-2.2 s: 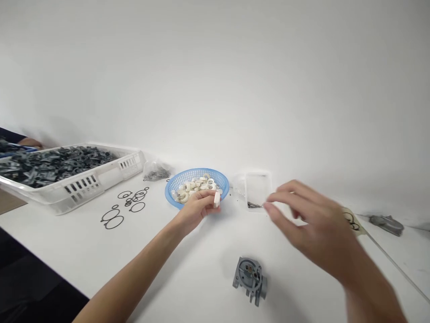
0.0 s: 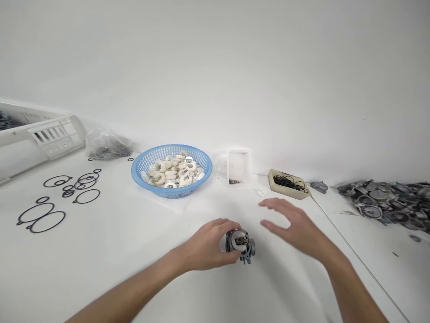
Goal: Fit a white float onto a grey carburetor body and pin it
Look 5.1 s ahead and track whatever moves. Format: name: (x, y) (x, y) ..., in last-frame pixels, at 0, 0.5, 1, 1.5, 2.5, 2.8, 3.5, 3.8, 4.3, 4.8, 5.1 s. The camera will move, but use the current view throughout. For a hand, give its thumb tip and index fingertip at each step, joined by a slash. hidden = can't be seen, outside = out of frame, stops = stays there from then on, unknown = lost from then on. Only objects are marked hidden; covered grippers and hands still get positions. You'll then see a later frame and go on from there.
grey carburetor body: (242, 247) (237, 247) (232, 248) (232, 247) (254, 235) (253, 236) (254, 235) (255, 235) stops
thin metal pin: hidden hidden hidden (238, 182) (253, 229) (248, 232) (248, 227) (248, 226) (246, 230) stops
right hand: (261, 220)/(257, 206) (234, 180)/(236, 179) (227, 182)/(229, 180) (236, 180)/(240, 184) (253, 221)/(254, 232) (251, 227)/(252, 238) (250, 222)/(251, 235) (249, 221)/(251, 234) (249, 226)/(248, 236) (251, 230)/(247, 237) (254, 230)/(248, 237)

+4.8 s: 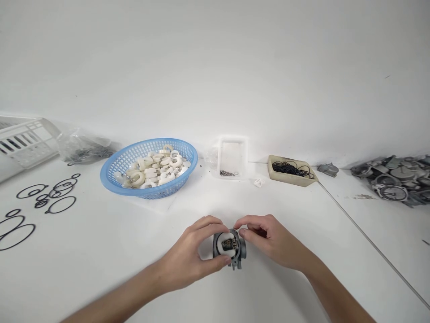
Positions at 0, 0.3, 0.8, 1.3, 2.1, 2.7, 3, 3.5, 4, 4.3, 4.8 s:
white plastic float: (226, 245) (226, 245) (226, 244) (227, 244) (227, 244) (228, 245) (228, 246) (228, 246) (228, 245) (228, 245) (224, 234)
left hand: (228, 258)/(233, 235) (229, 258)/(234, 236) (228, 256)/(234, 236) (228, 255)/(236, 238) (227, 258)/(236, 239) (229, 255)/(235, 238) (229, 258)/(235, 240) (229, 256)/(236, 236) (230, 256)/(238, 236) (229, 254)/(236, 236) (226, 241)/(230, 226)

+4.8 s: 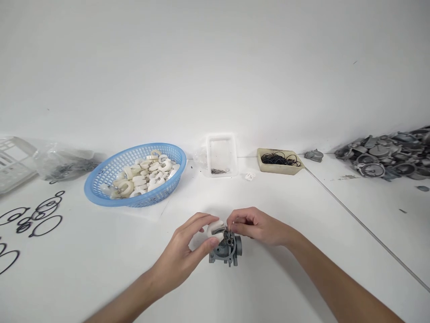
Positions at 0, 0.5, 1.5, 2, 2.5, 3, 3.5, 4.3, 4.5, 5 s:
white plastic float: (216, 231) (218, 234) (222, 240) stops
left hand: (218, 237)/(222, 223) (219, 241)/(223, 225) (221, 248)/(228, 231) (222, 246)/(228, 231) (219, 249)/(226, 232) (222, 247)/(226, 231) stops
right hand: (229, 227)/(231, 235) (231, 230)/(233, 237) (230, 221)/(232, 228) (231, 222)/(232, 229) (231, 222)/(232, 228) (229, 224)/(232, 230) (229, 229)/(232, 234) (233, 233)/(234, 236) (232, 235)/(235, 238) (244, 258)/(235, 238)

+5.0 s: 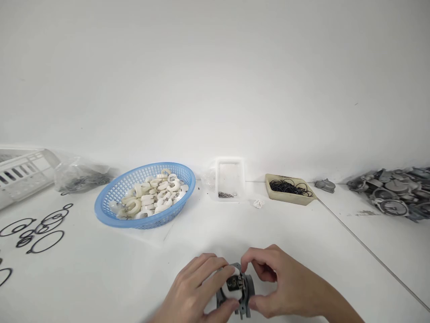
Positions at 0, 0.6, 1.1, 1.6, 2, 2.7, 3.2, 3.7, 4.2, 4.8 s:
left hand: (233, 294)/(237, 271) (232, 294)/(238, 274) (232, 295)/(237, 273) (234, 293)/(239, 272) (233, 294)/(238, 274) (232, 296)/(239, 274) (226, 293)/(240, 280) (228, 294)/(237, 281) (230, 294)/(238, 275) (227, 302)/(237, 274)
right hand: (256, 309)/(246, 279) (252, 300)/(245, 282) (254, 299)/(247, 278) (253, 301)/(248, 279) (251, 303)/(249, 283) (253, 303)/(249, 284) (252, 303)/(248, 282) (252, 303)/(247, 283) (252, 302)/(248, 283) (254, 300)/(249, 282)

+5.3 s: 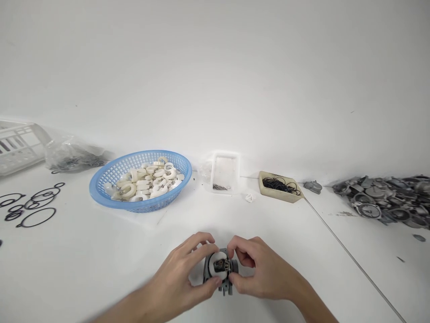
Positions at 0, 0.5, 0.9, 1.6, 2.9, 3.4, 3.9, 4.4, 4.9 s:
right hand: (237, 279)/(235, 265) (236, 281)/(233, 266) (235, 285)/(228, 262) (232, 284)/(223, 263) (239, 277)/(232, 266) (240, 275)/(234, 269) (239, 273)/(233, 266) (240, 274)/(233, 269) (240, 280)/(231, 266)

